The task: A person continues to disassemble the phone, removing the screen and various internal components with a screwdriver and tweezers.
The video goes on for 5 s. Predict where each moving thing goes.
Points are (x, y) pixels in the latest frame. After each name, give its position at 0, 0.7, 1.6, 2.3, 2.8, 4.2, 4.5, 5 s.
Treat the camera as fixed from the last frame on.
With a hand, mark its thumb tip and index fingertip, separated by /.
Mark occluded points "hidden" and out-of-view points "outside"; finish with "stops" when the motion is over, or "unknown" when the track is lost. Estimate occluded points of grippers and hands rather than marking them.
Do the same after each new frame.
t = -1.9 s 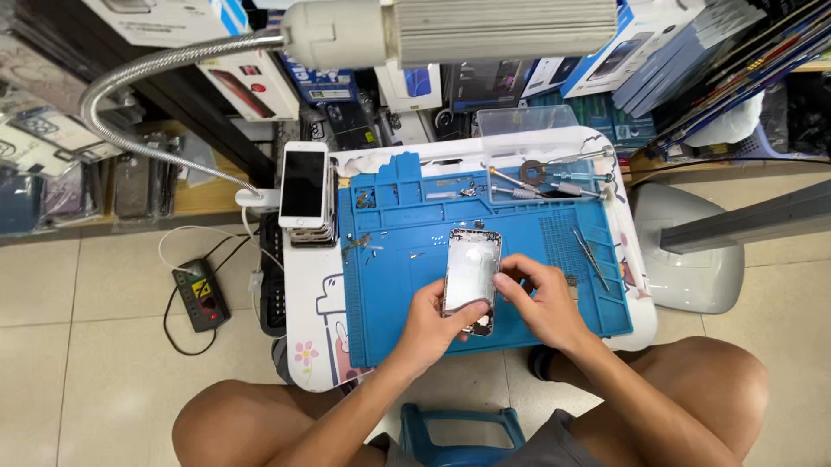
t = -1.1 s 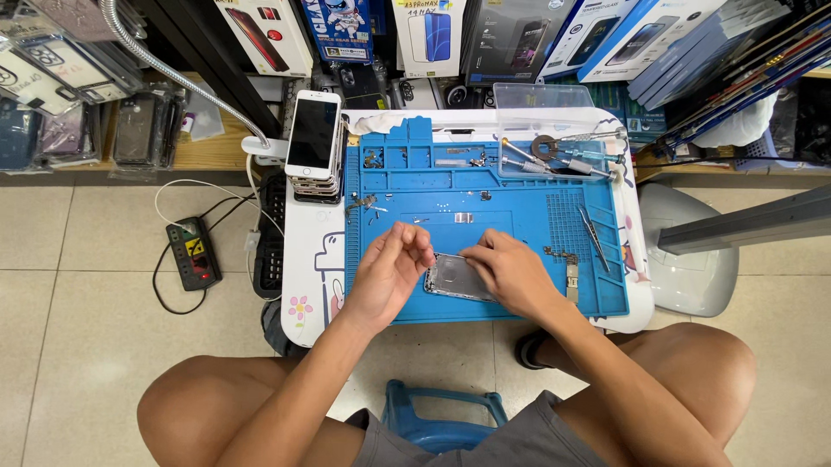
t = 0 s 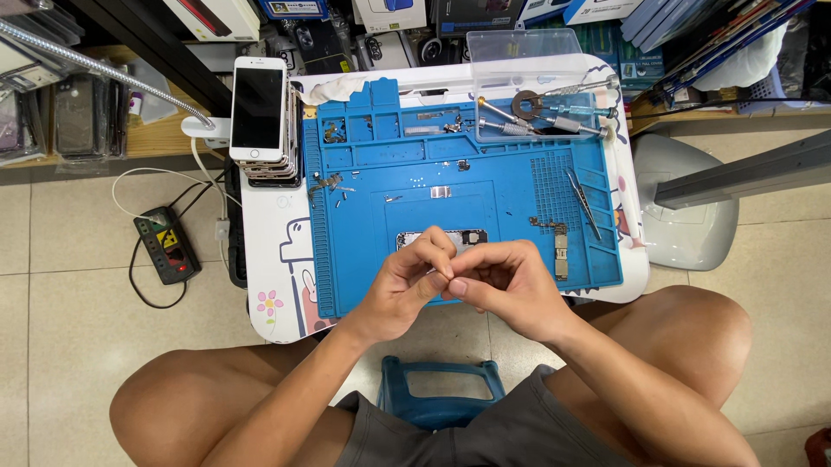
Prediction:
metal tweezers: (583, 202) (583, 202) hidden (604, 181) (609, 217) (547, 220) (545, 220) (509, 246)
left hand: (446, 270)/(448, 277) (448, 289)/(448, 292) (419, 249)/(415, 208) (458, 283)/(448, 296) (483, 346)/(488, 330) (426, 277)/(430, 238) (427, 270)/(423, 234) (453, 259)/(454, 248)
right hand: (448, 288)/(438, 275) (444, 299)/(438, 292) (576, 200)/(567, 180) (598, 196)/(610, 167) (591, 217)/(586, 213) (529, 213)/(526, 217) (530, 214)/(525, 216) (481, 243)/(475, 245)

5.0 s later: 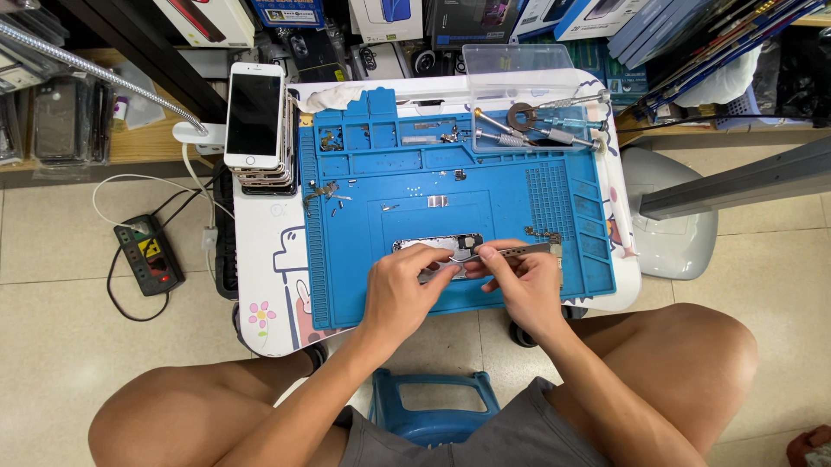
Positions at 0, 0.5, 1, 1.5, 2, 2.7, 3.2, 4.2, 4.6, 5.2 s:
metal tweezers: (509, 253) (510, 251) (511, 252) (516, 235) (507, 241) (506, 243) (503, 243) (483, 241) (479, 239) (475, 235)
left hand: (453, 266)/(454, 255) (444, 255)/(452, 251) (439, 253)/(451, 250) (440, 249)/(454, 247) (431, 245)/(441, 247) (431, 248)/(442, 251) (429, 246)/(439, 253) (425, 273)/(424, 251) (433, 274)/(429, 250) (434, 274)/(430, 248)
right hand: (481, 249)/(474, 251) (480, 247)/(473, 251) (486, 248)/(479, 236) (483, 242)/(481, 234) (475, 249)/(480, 249) (475, 251)/(483, 250) (474, 249)/(482, 250) (459, 246)/(457, 242) (459, 243)/(456, 241) (456, 238)/(451, 235)

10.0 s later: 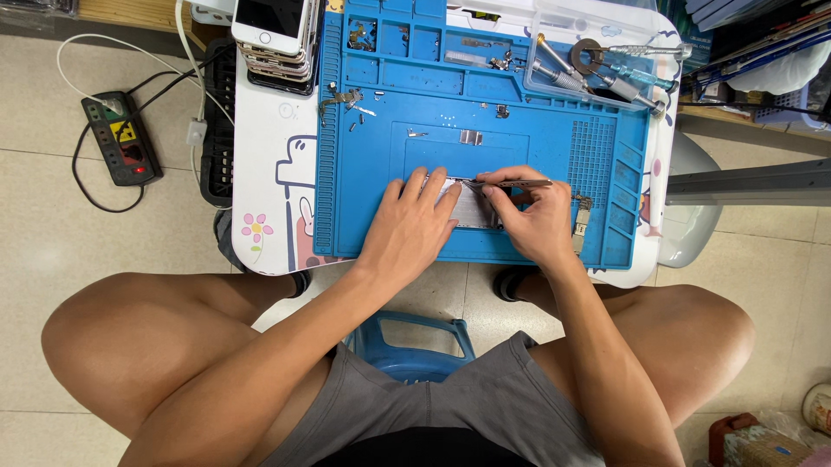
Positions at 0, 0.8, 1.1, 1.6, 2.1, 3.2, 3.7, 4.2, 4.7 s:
metal tweezers: (510, 183) (594, 171) (585, 186) (579, 185) (589, 186) (651, 170) (631, 162) stops
blue precision screwdriver: (636, 75) (636, 75) (636, 75) (636, 75) (636, 75) (636, 75) (636, 75) (644, 75) (617, 128)
left hand: (455, 220)/(455, 187) (455, 218)/(456, 188) (452, 221)/(453, 193) (455, 204)/(458, 179) (464, 199)/(469, 178) (482, 187)/(487, 190) (476, 179)/(483, 184) (476, 179)/(480, 182) (491, 173)/(498, 178)
right hand: (487, 185)/(485, 179) (573, 169)/(575, 158) (568, 185)/(569, 179) (565, 183)/(563, 177) (566, 180)/(569, 172) (643, 160)/(641, 142) (664, 134)/(665, 121) (665, 89)/(671, 77) (619, 125)/(628, 112)

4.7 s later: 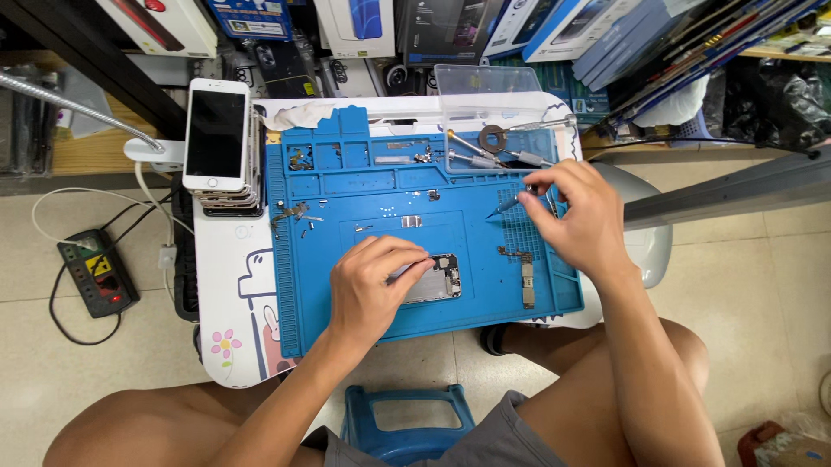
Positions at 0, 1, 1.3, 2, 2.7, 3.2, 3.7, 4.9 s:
blue precision screwdriver: (518, 200) (477, 240) (473, 241) (474, 236) (437, 248) (430, 251) (429, 250) (411, 258)
left hand: (423, 255)/(429, 259) (417, 255)/(419, 256) (418, 256)/(419, 255) (414, 266)/(405, 259) (442, 316)/(411, 270) (441, 316)/(409, 267) (441, 312)/(409, 269) (444, 309)/(412, 264)
right hand: (523, 194)/(526, 183) (469, 237)/(470, 241) (461, 238)/(464, 241) (461, 231)/(464, 234) (428, 247)/(431, 247) (418, 251)/(422, 249) (419, 252)/(422, 251) (413, 248)/(407, 247)

